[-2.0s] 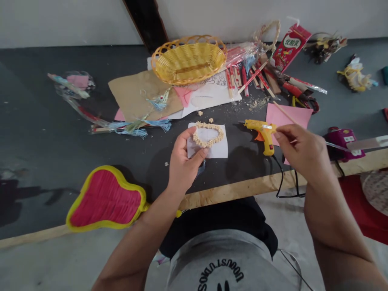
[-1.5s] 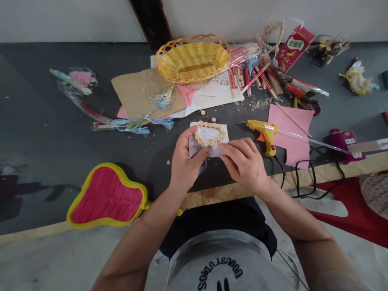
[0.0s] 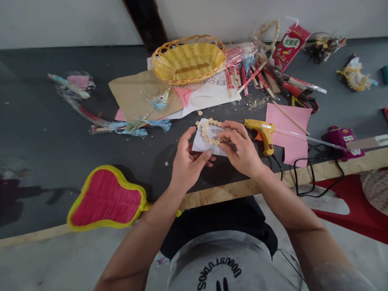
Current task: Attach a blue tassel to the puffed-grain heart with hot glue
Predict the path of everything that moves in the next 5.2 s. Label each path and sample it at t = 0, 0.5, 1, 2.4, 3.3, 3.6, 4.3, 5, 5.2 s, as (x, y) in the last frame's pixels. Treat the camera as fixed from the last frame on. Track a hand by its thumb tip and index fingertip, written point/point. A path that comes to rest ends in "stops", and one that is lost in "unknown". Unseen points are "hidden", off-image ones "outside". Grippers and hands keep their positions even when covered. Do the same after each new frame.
puffed-grain heart on white paper: (210, 137) (212, 135) (212, 135) (209, 143) stops
left hand: (213, 152)/(196, 128) (213, 153)/(194, 132) (215, 156)/(197, 134) (212, 155)/(203, 137) (213, 156)/(206, 142) (212, 156)/(206, 141) (208, 155)/(207, 141) stops
right hand: (221, 144)/(217, 138) (222, 143)/(217, 136) (222, 144)/(218, 137) (218, 148)/(215, 141) (219, 151)/(215, 145) (219, 151)/(215, 146) (219, 151)/(215, 146) (223, 156)/(213, 145) (221, 157)/(211, 144)

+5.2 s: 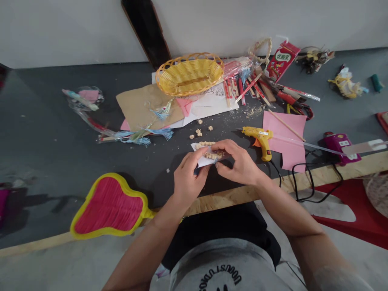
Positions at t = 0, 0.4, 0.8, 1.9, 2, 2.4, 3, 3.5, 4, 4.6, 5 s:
puffed-grain heart on white paper: (208, 153) (208, 151) (209, 152) (212, 145) (211, 145) (211, 146) (211, 145) (214, 141) (214, 141) (213, 142) (211, 147)
blue tassel: hidden hidden hidden (211, 166) (211, 165) (212, 165) hidden hidden hidden (212, 175) (212, 179)
left hand: (206, 161)/(209, 149) (208, 159)/(201, 146) (206, 162)/(200, 148) (208, 159)/(186, 133) (208, 159)/(182, 133) (209, 158)/(180, 135) (212, 161)/(183, 135) (215, 163)/(198, 138) (215, 166)/(194, 140) (213, 167)/(190, 137) (210, 163)/(188, 134)
right hand: (220, 164)/(211, 151) (218, 159)/(214, 145) (223, 141)/(219, 141) (220, 150)/(231, 127) (219, 150)/(230, 127) (219, 151)/(230, 127) (219, 151)/(232, 126) (222, 149)/(236, 125) (223, 149)/(238, 124) (222, 150)/(237, 124) (217, 156)/(230, 128)

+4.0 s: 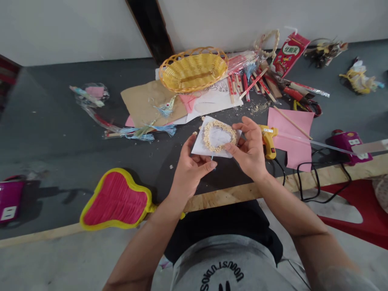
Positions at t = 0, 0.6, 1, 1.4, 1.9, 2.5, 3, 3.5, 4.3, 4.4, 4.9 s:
puffed-grain heart on white paper: (217, 137) (217, 138) (214, 143) (214, 146) (215, 146) (215, 146) (215, 147) (216, 144) (220, 144) stops
left hand: (218, 163)/(197, 136) (216, 164)/(193, 133) (212, 159)/(191, 131) (213, 162)/(199, 132) (212, 161)/(203, 131) (215, 161)/(189, 123) (213, 160)/(190, 125) (212, 165)/(193, 134) (197, 192)/(203, 194) (199, 191)/(204, 193) (207, 185)/(209, 192)
right hand: (226, 146)/(242, 120) (225, 146)/(241, 121) (221, 153)/(234, 125) (220, 156)/(233, 123) (222, 151)/(233, 121) (223, 148)/(233, 122) (222, 147)/(232, 124) (225, 145)/(235, 123) (232, 146)/(226, 135) (238, 149)/(228, 140) (212, 188)/(209, 192)

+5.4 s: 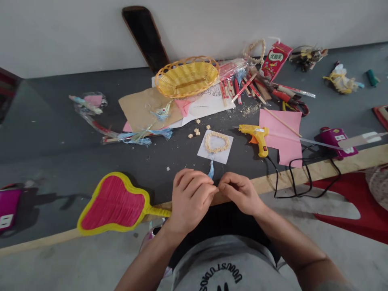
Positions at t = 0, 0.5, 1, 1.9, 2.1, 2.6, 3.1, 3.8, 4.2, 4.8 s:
blue tassel: (211, 171) (210, 170) (206, 170) (202, 178) stops
left hand: (213, 183)/(214, 191) (205, 180)/(209, 168) (199, 184)/(205, 180) (190, 195)/(198, 187) (192, 190)/(199, 186) (230, 190)/(236, 188) (227, 186)/(225, 190) (217, 187)/(213, 198) unknown
right hand: (220, 185)/(222, 194) (228, 163)/(226, 169) (225, 165)/(221, 167) (252, 160)/(249, 163) (278, 157)/(274, 160) (235, 188)/(231, 193) (230, 183)/(230, 187) (221, 183)/(226, 183) (248, 161)/(244, 162) (229, 155)/(228, 152)

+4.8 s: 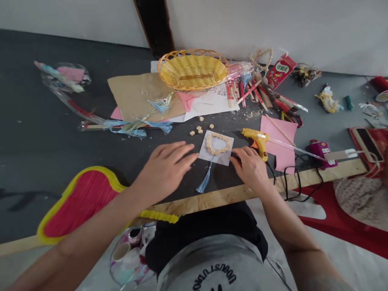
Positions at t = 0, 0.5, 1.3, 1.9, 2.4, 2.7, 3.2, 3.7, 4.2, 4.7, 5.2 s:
blue tassel: (204, 181) (204, 181) (204, 181) (204, 181) (222, 173) (225, 172) (228, 171) (225, 173) (224, 173) (221, 175) (224, 186)
left hand: (184, 164)/(196, 156) (208, 185)/(211, 171) (209, 183)/(211, 171) (206, 174)/(213, 165) (206, 162)/(218, 158) (206, 162)/(218, 160) (211, 165)/(219, 163) (210, 166)/(220, 163) (209, 167)/(219, 163) stops
right hand: (231, 157)/(230, 154) (235, 155)/(228, 153) (217, 150)/(216, 155) (227, 159)/(223, 159) (215, 186)/(221, 184) (226, 178)/(227, 179) (230, 176)/(230, 180) (226, 177)/(227, 183) (225, 177)/(226, 183) (223, 181)/(223, 185) (228, 158)/(223, 158)

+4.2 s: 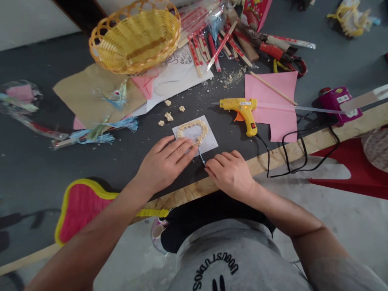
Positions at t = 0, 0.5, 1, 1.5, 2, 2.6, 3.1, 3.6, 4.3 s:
blue tassel: (203, 161) (201, 164) (207, 175) stops
left hand: (185, 158)/(198, 150) (187, 158)/(201, 153) (188, 159)/(199, 153) (188, 159)/(197, 154) (188, 160)/(196, 155) (189, 159)/(199, 154) (186, 159)/(200, 154) (180, 152)/(192, 144) (182, 153)/(195, 146)
right hand: (206, 165)/(212, 170) (206, 170)/(208, 172) (203, 144)/(202, 144) (203, 144)/(201, 148) (203, 145)/(202, 149) (207, 146)/(202, 148) (215, 146)/(204, 143) (206, 157)/(198, 152) (207, 160)/(201, 154)

